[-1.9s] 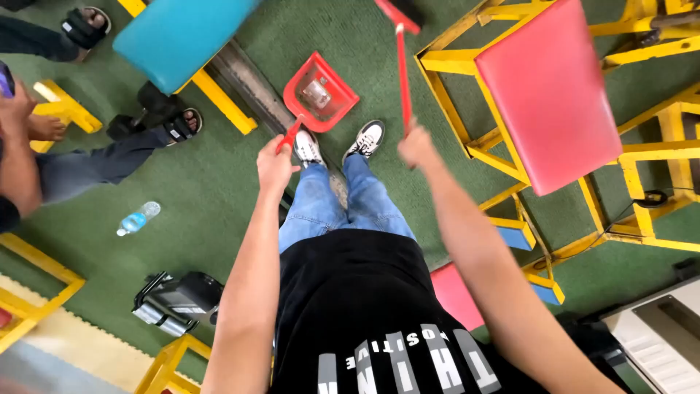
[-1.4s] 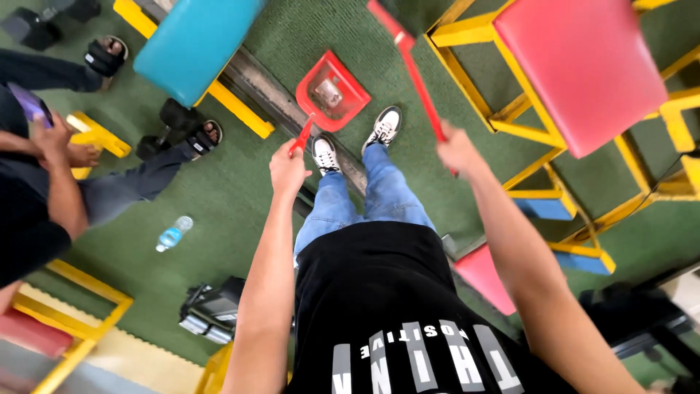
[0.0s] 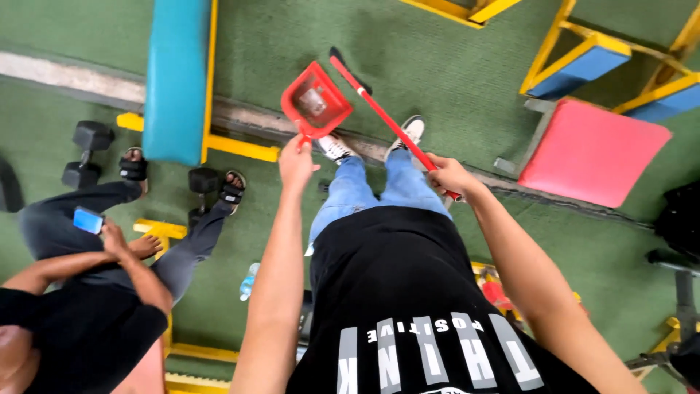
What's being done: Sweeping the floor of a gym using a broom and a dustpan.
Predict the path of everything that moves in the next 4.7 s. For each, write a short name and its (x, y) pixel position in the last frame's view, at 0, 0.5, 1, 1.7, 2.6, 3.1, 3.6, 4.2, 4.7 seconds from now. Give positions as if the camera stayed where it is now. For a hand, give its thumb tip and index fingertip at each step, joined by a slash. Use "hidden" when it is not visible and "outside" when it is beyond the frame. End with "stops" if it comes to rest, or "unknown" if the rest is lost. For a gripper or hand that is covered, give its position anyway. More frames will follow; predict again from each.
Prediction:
red long-handled dustpan: (316, 102) (382, 75) (418, 73) (392, 71) (364, 38) (392, 49) (480, 70) (525, 51) (560, 9)
red broom with black bristles: (383, 114) (505, 112) (439, 124) (416, 119) (376, 98) (449, 124) (488, 127) (544, 82) (573, 41)
left hand: (306, 142)/(305, 133) (350, 119)/(345, 111) (390, 108)/(384, 98) (364, 104)/(359, 94) (325, 62)/(325, 56) (359, 74)/(362, 66) (435, 63)/(440, 63) (487, 67)/(487, 64) (518, 42)/(514, 40)
right hand: (431, 176)/(421, 154) (508, 169)/(504, 158) (440, 180)/(435, 164) (402, 176)/(403, 166) (356, 147)/(361, 139) (433, 184)/(438, 164) (468, 184)/(473, 166) (529, 152)/(537, 131) (552, 123)/(561, 107)

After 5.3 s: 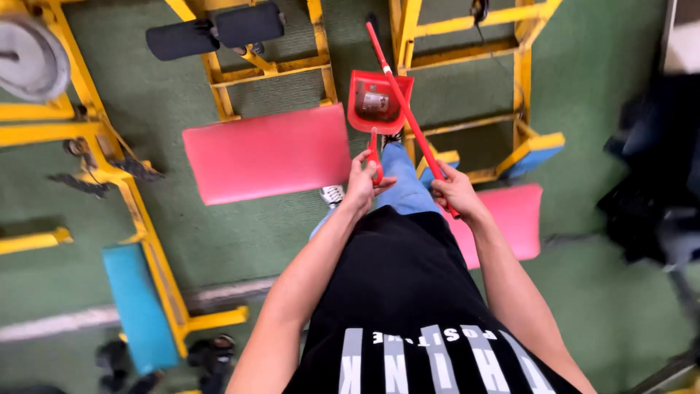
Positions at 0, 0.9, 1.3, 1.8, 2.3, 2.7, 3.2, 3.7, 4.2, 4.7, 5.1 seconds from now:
red long-handled dustpan: (378, 103) (351, 32) outside outside outside outside outside (357, 5) (364, 18) (367, 57) (368, 81)
red broom with black bristles: (404, 105) (398, 35) (405, 10) outside (393, 11) outside outside (391, 42) (407, 47) (408, 66) (398, 29)
left hand: (371, 162)/(369, 153) (361, 113)/(357, 104) (373, 89)/(369, 80) (377, 55)/(372, 51) (395, 25)/(384, 27) (389, 47)/(378, 44) (389, 43)/(378, 41) (398, 59)/(382, 57) (391, 86)/(390, 79) (395, 124)/(391, 114) (392, 135)/(388, 129)
right hand: (432, 184)/(433, 158) (447, 102)/(441, 76) (443, 81)/(442, 57) outside (428, 56)/(422, 36) outside (452, 30)/(445, 18) (432, 88)/(426, 75) (448, 111)/(444, 92) (445, 129)/(444, 109) (431, 75)/(428, 60)

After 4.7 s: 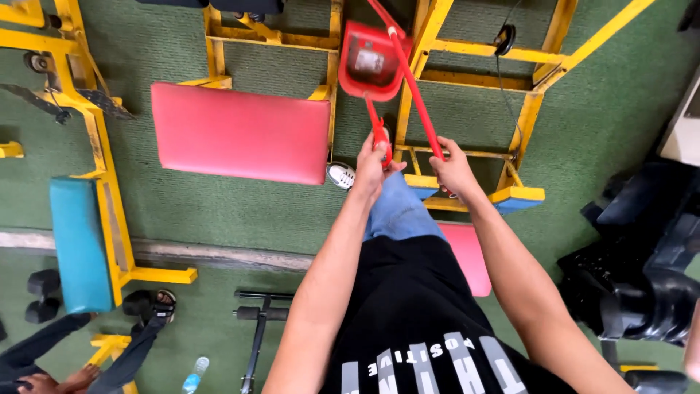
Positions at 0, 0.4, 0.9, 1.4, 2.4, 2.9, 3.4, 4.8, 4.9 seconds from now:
red long-handled dustpan: (373, 63) (369, 86) (368, 90) (365, 103) (356, 154) (352, 169) (355, 174) (338, 204) (330, 217)
red broom with black bristles: (412, 85) (415, 41) (411, 107) (399, 82) (392, 129) (377, 188) (396, 136) (389, 210) (377, 215)
left hand: (383, 141)/(382, 129) (378, 150)/(377, 141) (387, 148)/(377, 137) (383, 160)/(375, 149) (367, 214)/(368, 201) (372, 225)/(368, 208) (367, 225)/(367, 217) (350, 261)/(349, 245) (343, 274)/(340, 257)
right hand: (432, 160)/(437, 139) (435, 99)/(437, 82) (457, 160)/(450, 142) (418, 143)/(428, 113) (413, 196)/(417, 173) (393, 244)/(400, 221) (417, 187)/(417, 170) (442, 259)/(439, 235) (427, 260)/(429, 239)

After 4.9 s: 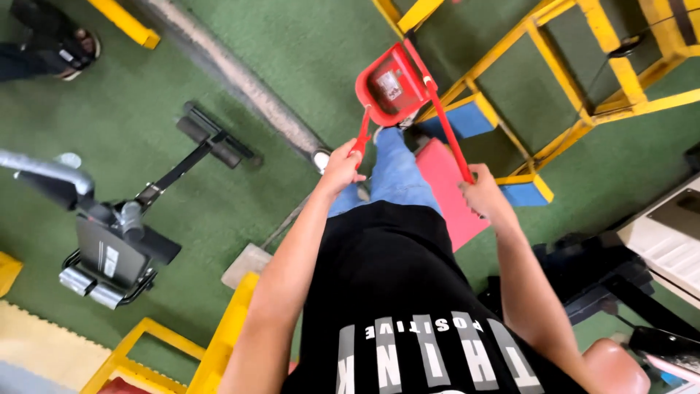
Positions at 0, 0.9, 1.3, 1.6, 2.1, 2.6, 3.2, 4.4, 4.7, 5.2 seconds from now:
red long-handled dustpan: (390, 86) (304, 123) (319, 122) (324, 123) (344, 106) (355, 104) (387, 46) outside outside outside
red broom with black bristles: (441, 114) (359, 140) (435, 105) (370, 150) (427, 112) (406, 132) (398, 121) (328, 24) (354, 18) outside
left hand: (358, 153)/(360, 139) (300, 166)/(302, 156) (309, 166)/(313, 155) (311, 165)/(312, 151) (320, 155)/(320, 142) (321, 131)/(326, 120) (326, 37)/(328, 30) outside outside outside
right hand: (458, 183)/(467, 169) (410, 187)/(401, 167) (445, 163)/(440, 153) (392, 211)/(389, 192) (429, 179)/(427, 173) (424, 196)/(423, 182) (381, 169)/(381, 166) outside outside outside

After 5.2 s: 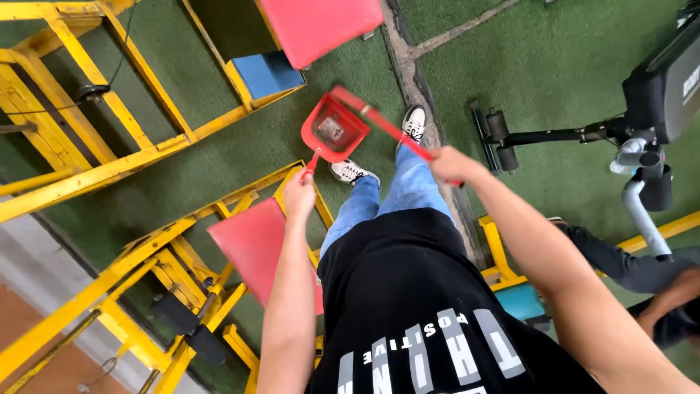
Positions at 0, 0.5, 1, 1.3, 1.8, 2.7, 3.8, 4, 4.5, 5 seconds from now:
red long-handled dustpan: (334, 129) (326, 138) (321, 138) (326, 137) (429, 97) outside outside outside outside outside
red broom with black bristles: (388, 128) (365, 158) (363, 153) (370, 170) (493, 121) (583, 66) (628, 19) (573, 16) outside outside
left hand: (308, 174)/(309, 169) (318, 183)/(312, 175) (307, 186)/(303, 179) (315, 176)/(315, 169) (401, 129)/(402, 124) (575, 38)/(566, 32) outside outside outside outside
right hand: (430, 165)/(422, 158) (384, 194)/(387, 193) (378, 192)/(380, 193) (407, 202)/(398, 194) (501, 176)/(494, 171) (560, 107)/(555, 109) (602, 72)/(596, 71) (537, 56)/(532, 57) (645, 35)/(637, 31) outside

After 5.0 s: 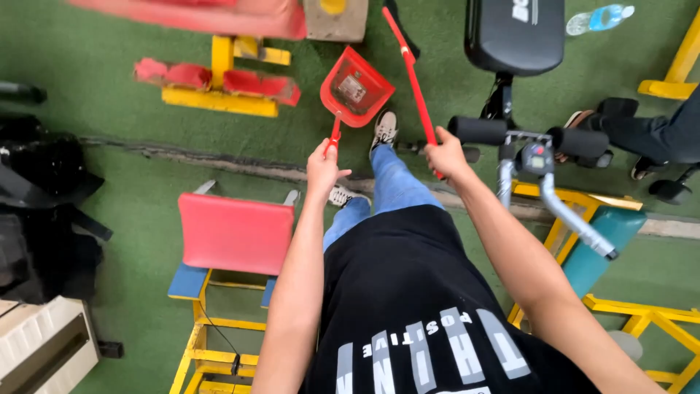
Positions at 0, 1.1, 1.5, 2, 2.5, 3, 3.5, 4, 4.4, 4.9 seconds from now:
red long-handled dustpan: (355, 89) (438, 1) (423, 3) outside outside outside outside outside outside outside
red broom with black bristles: (416, 88) outside (452, 27) outside outside outside outside outside outside outside
left hand: (332, 146)/(330, 138) (436, 57)/(429, 54) (439, 65)/(428, 52) (436, 44)/(431, 38) outside outside outside outside outside outside
right hand: (427, 148)/(426, 135) (518, 27)/(507, 14) (471, 81)/(466, 69) (457, 51)/(460, 38) (492, 30)/(491, 15) outside outside outside outside outside

